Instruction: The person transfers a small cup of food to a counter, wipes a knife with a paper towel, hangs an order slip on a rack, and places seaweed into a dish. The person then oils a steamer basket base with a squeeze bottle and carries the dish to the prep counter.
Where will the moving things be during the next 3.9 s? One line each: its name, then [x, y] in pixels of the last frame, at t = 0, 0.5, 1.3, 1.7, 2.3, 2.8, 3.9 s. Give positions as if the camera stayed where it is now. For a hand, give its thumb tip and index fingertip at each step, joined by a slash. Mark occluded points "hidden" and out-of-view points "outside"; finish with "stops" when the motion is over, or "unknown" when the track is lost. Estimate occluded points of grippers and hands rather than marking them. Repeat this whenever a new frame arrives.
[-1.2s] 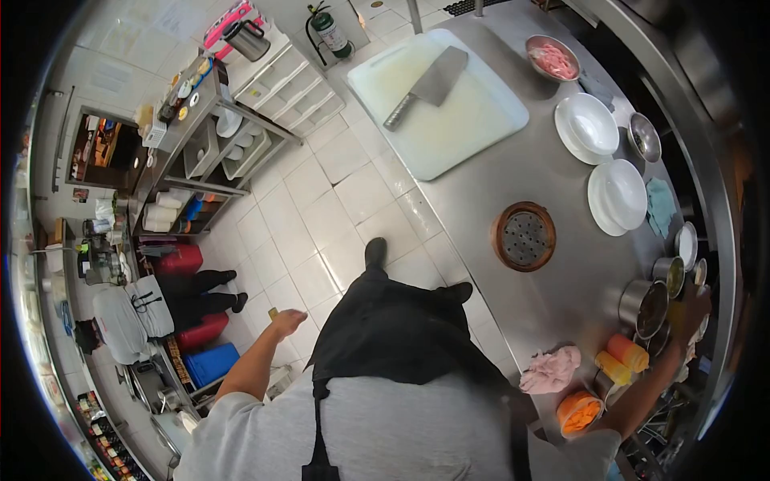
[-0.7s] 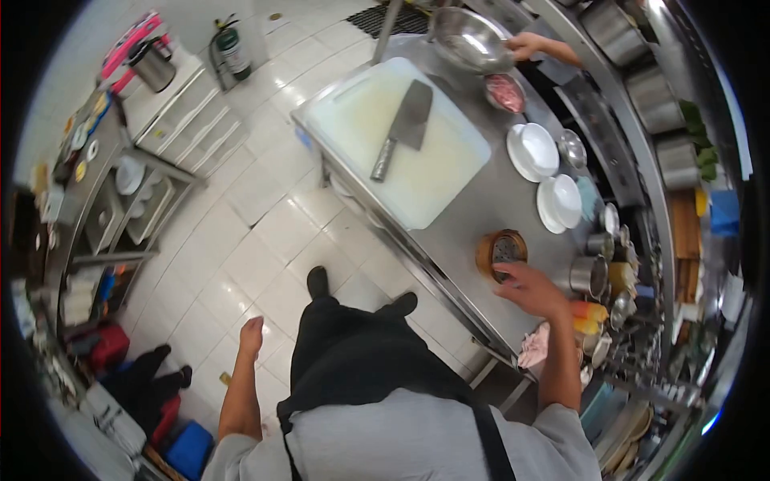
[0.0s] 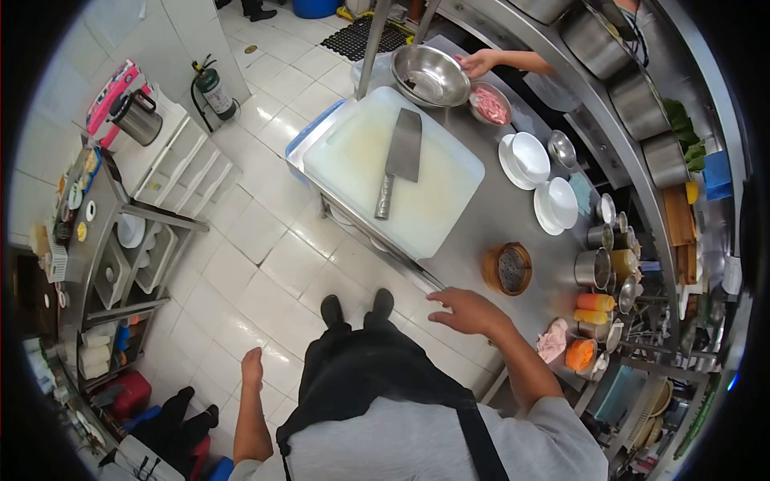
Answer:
small dark seaweed piece: [410, 83] [410, 83] hidden hidden [394, 68] [170, 219] hidden
left hand: [258, 351]/[260, 350] [291, 393]/[291, 386] [223, 314]/[228, 318] [241, 346]/[245, 351] [236, 351]/[238, 355] [198, 360]/[205, 360] [175, 353]/[181, 353]
right hand: [432, 317]/[432, 298] [426, 95]/[430, 88] [417, 83]/[415, 83] [415, 89]/[415, 87] [404, 67]/[406, 62] [172, 212]/[175, 209] [328, 292]/[337, 285]

